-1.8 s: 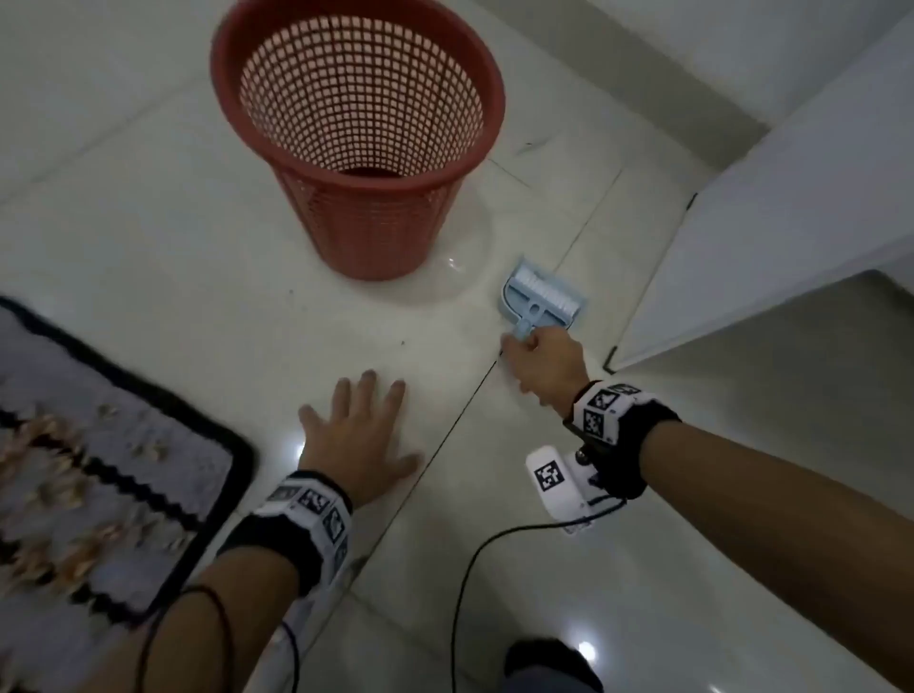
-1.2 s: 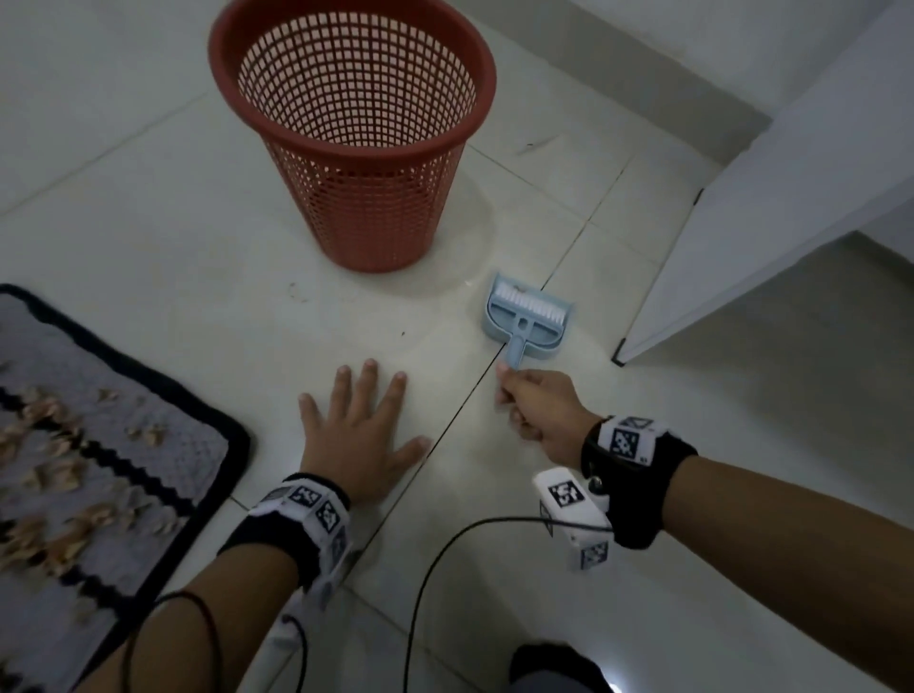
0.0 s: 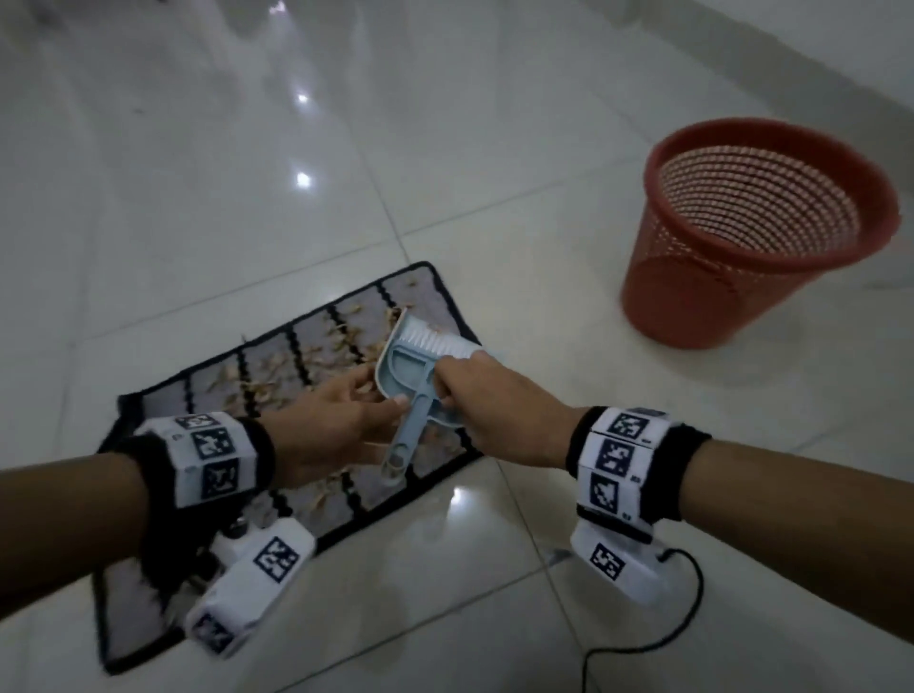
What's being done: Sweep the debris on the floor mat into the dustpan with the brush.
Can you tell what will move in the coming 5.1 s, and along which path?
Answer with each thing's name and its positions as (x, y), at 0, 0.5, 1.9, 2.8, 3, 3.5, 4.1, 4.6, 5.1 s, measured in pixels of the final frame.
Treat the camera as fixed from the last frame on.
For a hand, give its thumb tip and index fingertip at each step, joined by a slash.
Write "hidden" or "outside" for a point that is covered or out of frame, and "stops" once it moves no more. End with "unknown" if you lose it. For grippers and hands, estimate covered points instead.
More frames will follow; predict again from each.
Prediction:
light blue dustpan: (417, 369) (185, 457) outside (103, 676) (107, 666) (98, 644) (109, 627) (107, 620) (105, 599)
small blue hand brush: (431, 357) (223, 393) (160, 569) (203, 495) (170, 506) (207, 484) (123, 506) (163, 462) (219, 436)
pile of tan debris flakes: (307, 374) (307, 374) (307, 374) (307, 374) (307, 374) (307, 374) (307, 374) (152, 492) (202, 481)
left hand: (413, 399)/(422, 369) (169, 502)/(188, 458) outside outside/(61, 661) outside/(70, 647) outside/(60, 627) (125, 683)/(73, 608) (124, 676)/(72, 599) (122, 660)/(72, 575)
right hand: (468, 407)/(451, 398) (244, 393)/(244, 399) (149, 556)/(182, 550) (204, 482)/(231, 490) (168, 496)/(192, 506) (210, 468)/(224, 475) (120, 498)/(137, 501) (166, 452)/(174, 458) (220, 427)/(233, 436)

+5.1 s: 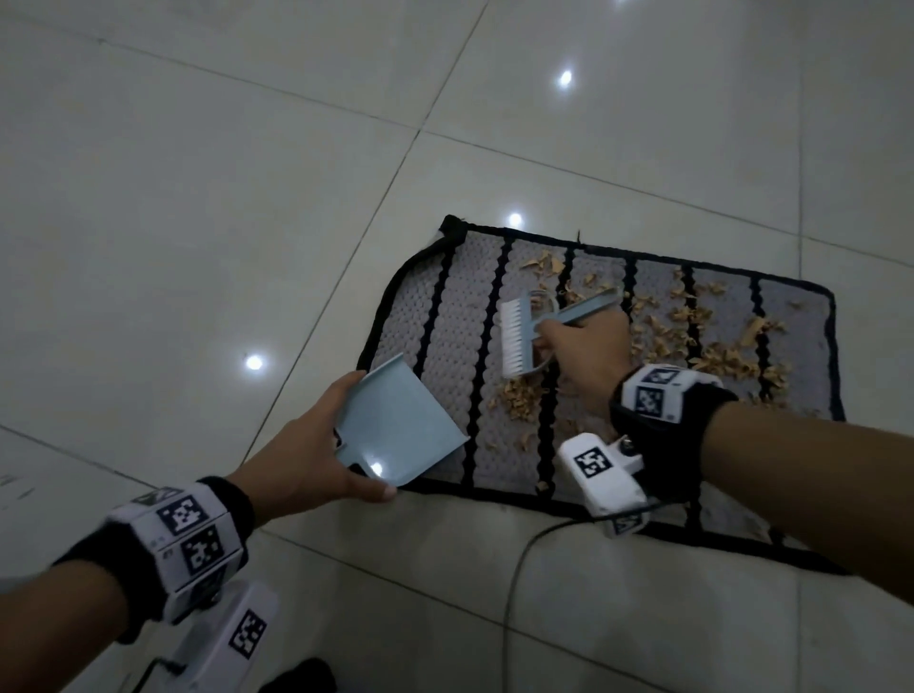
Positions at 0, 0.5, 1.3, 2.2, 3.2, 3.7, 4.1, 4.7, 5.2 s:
light blue dustpan: (397, 421) (427, 426) (446, 474) (483, 449) (495, 427) (491, 425) (491, 423) (505, 398) (508, 400)
small blue hand brush: (534, 330) (541, 244) (552, 267) (543, 324) (526, 313) (585, 347) (526, 333) (617, 266) (608, 327)
pile of tan debris flakes: (531, 379) (539, 357) (541, 374) (546, 388) (539, 433) (529, 426) (530, 427) (555, 409) (560, 415)
left hand: (398, 498)/(373, 372) (434, 499)/(396, 376) (462, 552)/(406, 428) (494, 516)/(452, 399) (504, 489)/(452, 376) (501, 488)/(444, 377) (498, 488)/(447, 377) (501, 463)/(476, 345) (504, 464)/(479, 347)
right hand: (543, 324)/(545, 340) (562, 244)/(555, 253) (579, 278)/(556, 260) (565, 342)/(551, 337) (550, 315)/(526, 309) (618, 353)/(585, 340) (559, 338)/(533, 334) (638, 276)/(623, 282) (633, 339)/(609, 329)

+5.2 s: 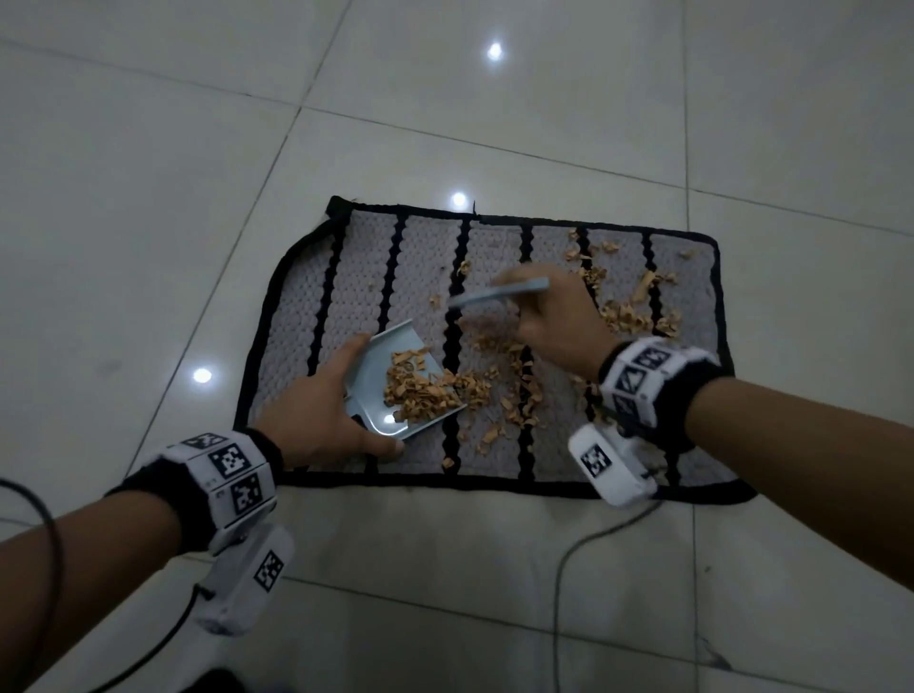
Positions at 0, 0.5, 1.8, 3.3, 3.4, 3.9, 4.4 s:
light blue dustpan: (401, 380) (402, 391) (350, 415) (378, 406) (380, 407) (403, 420) (390, 427)
small blue hand brush: (493, 294) (490, 332) (498, 379) (501, 302) (497, 272) (426, 278) (431, 295)
pile of tan debris flakes: (423, 389) (421, 398) (371, 427) (396, 415) (400, 416) (419, 429) (407, 433)
left hand: (400, 445)/(369, 329) (398, 453)/(367, 342) (346, 485)/(324, 364) (376, 473)/(350, 354) (385, 476)/(352, 359) (413, 487)/(361, 371) (404, 497)/(343, 382)
right hand: (517, 304)/(494, 296) (511, 337)/(493, 328) (505, 377)/(510, 384) (507, 294)/(519, 327) (506, 265)/(518, 293) (458, 273)/(428, 271) (442, 286)/(427, 286)

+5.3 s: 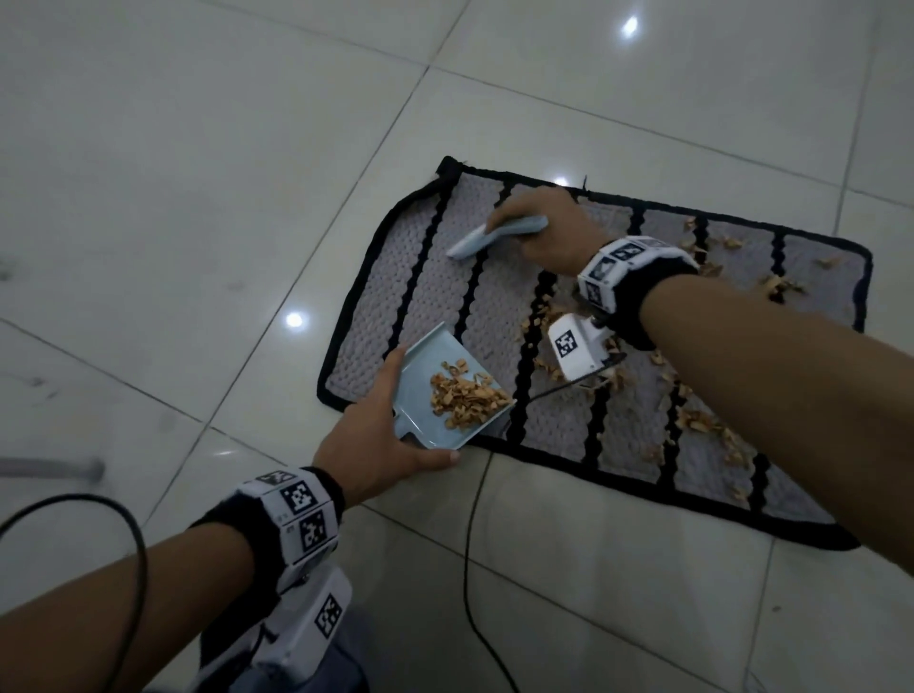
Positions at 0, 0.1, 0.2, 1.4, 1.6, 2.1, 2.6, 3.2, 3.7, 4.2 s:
light blue dustpan: (448, 387) (451, 393) (460, 400) (511, 403) (519, 402) (521, 400) (541, 401) (549, 404) (548, 404) (535, 385)
small blue hand brush: (488, 236) (511, 266) (548, 294) (628, 280) (599, 305) (536, 369) (612, 277) (575, 357) (717, 297) (631, 354)
pile of tan debris flakes: (466, 396) (468, 401) (477, 408) (528, 414) (533, 411) (525, 413) (544, 404) (551, 408) (555, 404) (539, 386)
left hand: (461, 456)/(411, 341) (462, 461)/(407, 347) (472, 470)/(416, 352) (519, 476)/(476, 354) (525, 470)/(482, 354) (544, 473)/(499, 372) (554, 467)/(504, 363) (560, 469)/(514, 362) (550, 474)/(516, 356) (509, 445)/(524, 322)
right hand: (523, 237)/(494, 233) (548, 266)/(517, 261) (574, 302)/(549, 290) (636, 297)/(633, 310) (610, 327)/(608, 335) (554, 385)/(535, 367) (635, 287)/(625, 297) (610, 369)/(584, 359) (727, 326)/(718, 310) (621, 368)/(635, 367)

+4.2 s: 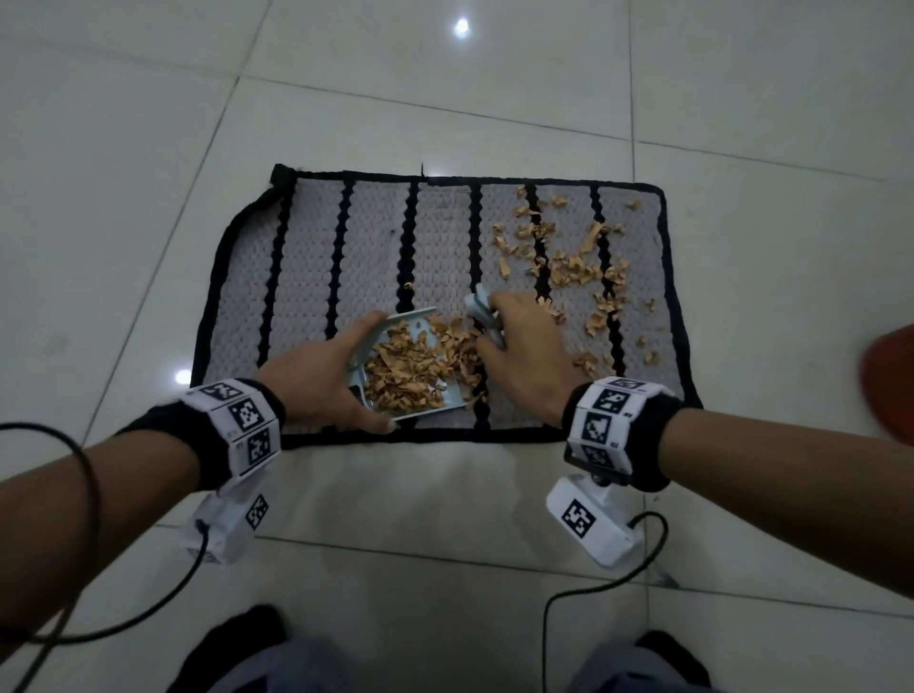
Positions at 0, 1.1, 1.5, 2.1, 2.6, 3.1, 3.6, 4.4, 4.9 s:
small blue hand brush: (484, 314) (496, 301) (518, 361) (499, 321) (485, 392) (513, 292) (472, 305) (496, 353) (556, 297)
right hand: (481, 329)/(489, 324) (511, 298)/(510, 314) (529, 356)/(534, 359) (510, 320)/(509, 322) (495, 386)/(503, 390) (524, 290)/(524, 289) (491, 326)/(476, 308) (520, 349)/(507, 349) (566, 303)/(558, 306)

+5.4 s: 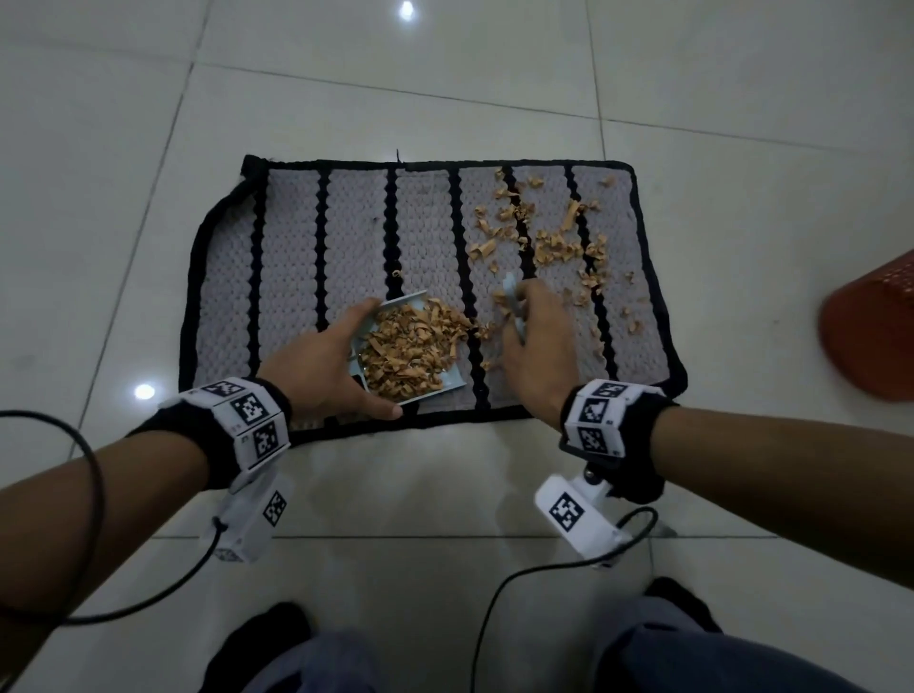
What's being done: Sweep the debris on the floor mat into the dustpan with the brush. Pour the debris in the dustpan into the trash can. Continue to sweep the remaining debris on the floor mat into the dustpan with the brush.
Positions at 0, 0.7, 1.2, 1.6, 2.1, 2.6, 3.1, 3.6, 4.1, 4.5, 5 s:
light blue dustpan: (406, 350) (414, 342) (553, 254) (819, 146) outside outside outside outside outside (861, 72) (408, 284)
small blue hand brush: (513, 303) (470, 305) (657, 203) outside outside outside outside outside outside outside (550, 304)
pile of tan debris flakes: (410, 349) (414, 343) (553, 256) (817, 149) outside outside hidden hidden hidden hidden hidden
left hand: (404, 415)/(377, 302) (419, 410)/(386, 297) (550, 330)/(522, 197) (812, 235)/(782, 70) outside outside outside outside outside (831, 177)/outside (402, 353)/(375, 231)
right hand: (509, 319)/(508, 300) (470, 318)/(466, 314) (656, 208)/(648, 190) outside outside outside outside outside outside outside (556, 279)/(565, 303)

